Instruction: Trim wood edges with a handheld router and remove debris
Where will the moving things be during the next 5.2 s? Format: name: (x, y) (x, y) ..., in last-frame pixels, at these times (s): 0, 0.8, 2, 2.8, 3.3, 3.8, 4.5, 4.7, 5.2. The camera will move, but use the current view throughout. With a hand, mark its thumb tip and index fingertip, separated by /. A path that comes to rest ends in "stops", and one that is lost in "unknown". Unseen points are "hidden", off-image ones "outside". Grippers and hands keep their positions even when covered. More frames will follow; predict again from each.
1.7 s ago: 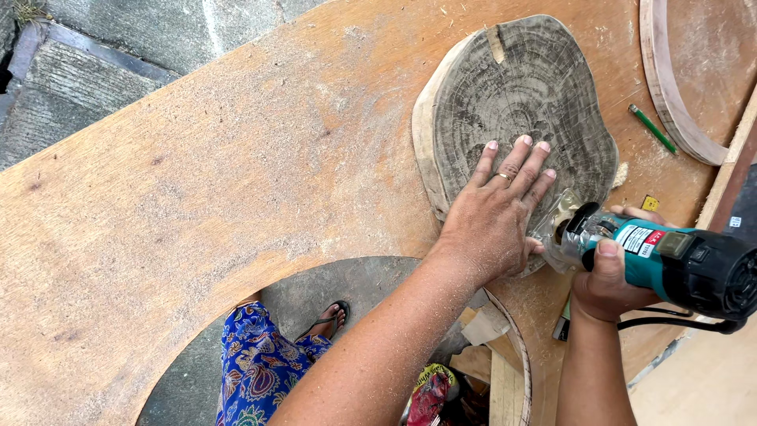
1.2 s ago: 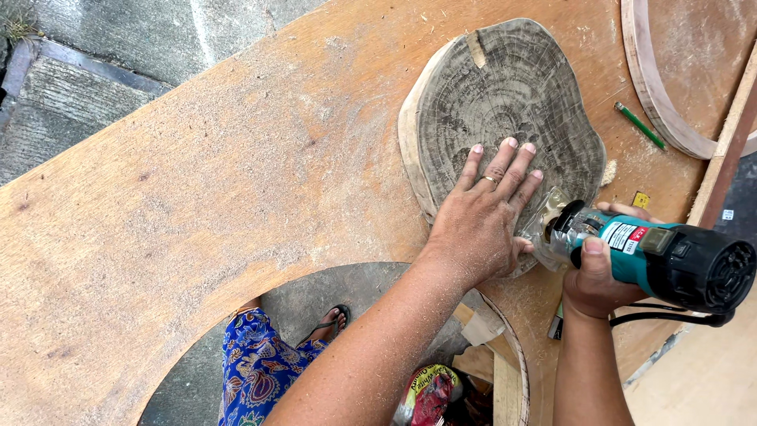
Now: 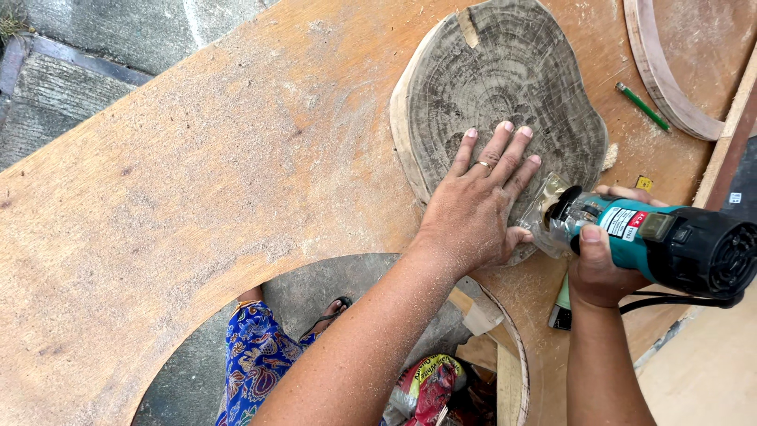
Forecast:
left hand: (522, 241)/(539, 157) (531, 242)/(539, 163) (533, 243)/(539, 166) (530, 241)/(539, 167) (529, 242)/(540, 167) (525, 241)/(537, 164) (529, 264)/(539, 163) (525, 268)/(539, 163) (521, 266)/(548, 167)
right hand: (596, 223)/(643, 201) (576, 217)/(648, 198) (574, 217)/(642, 199) (584, 217)/(652, 201) (583, 218)/(647, 200) (597, 222)/(657, 204) (585, 237)/(648, 225) (591, 236)/(653, 228) (694, 336)/(743, 326)

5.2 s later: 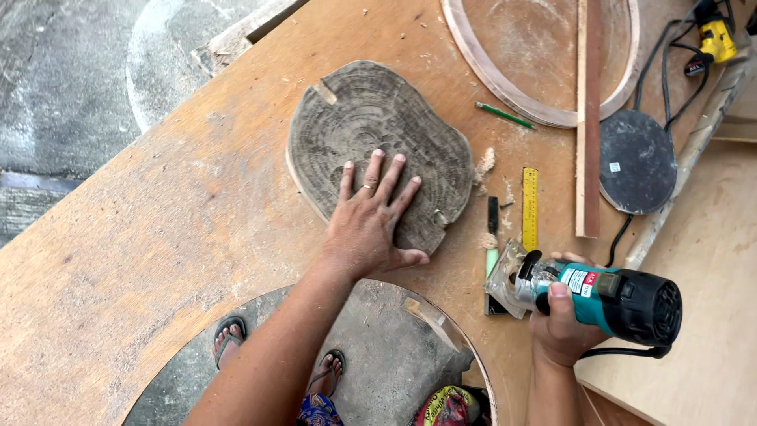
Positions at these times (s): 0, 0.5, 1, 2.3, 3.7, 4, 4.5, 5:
left hand: (426, 265)/(419, 178) (427, 250)/(434, 227) (380, 288)/(392, 234) (756, 345)/(702, 266) (419, 265)/(434, 244) (419, 263)/(433, 245) (419, 258)/(442, 226) (425, 256)/(438, 224)
right hand: (560, 283)/(598, 265) (584, 346)/(619, 335) (601, 338)/(632, 325) (626, 272)/(659, 265) (569, 207)/(571, 194) (541, 191)/(542, 173) (539, 173)/(538, 159) (546, 133)/(539, 132)

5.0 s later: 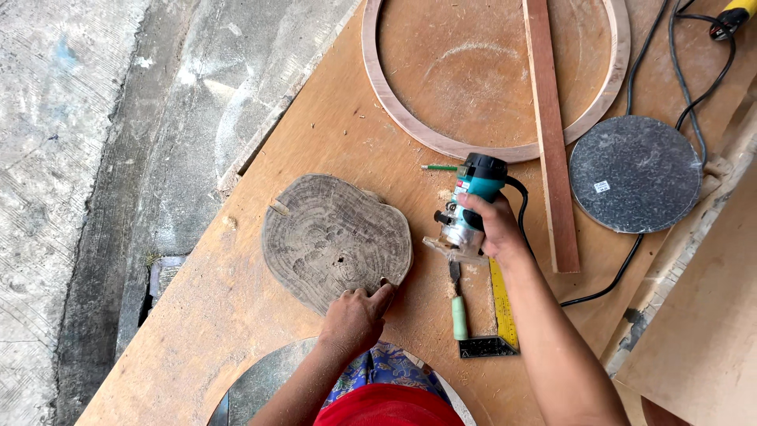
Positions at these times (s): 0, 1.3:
right hand: (460, 199)/(464, 193) (409, 204)/(415, 187)

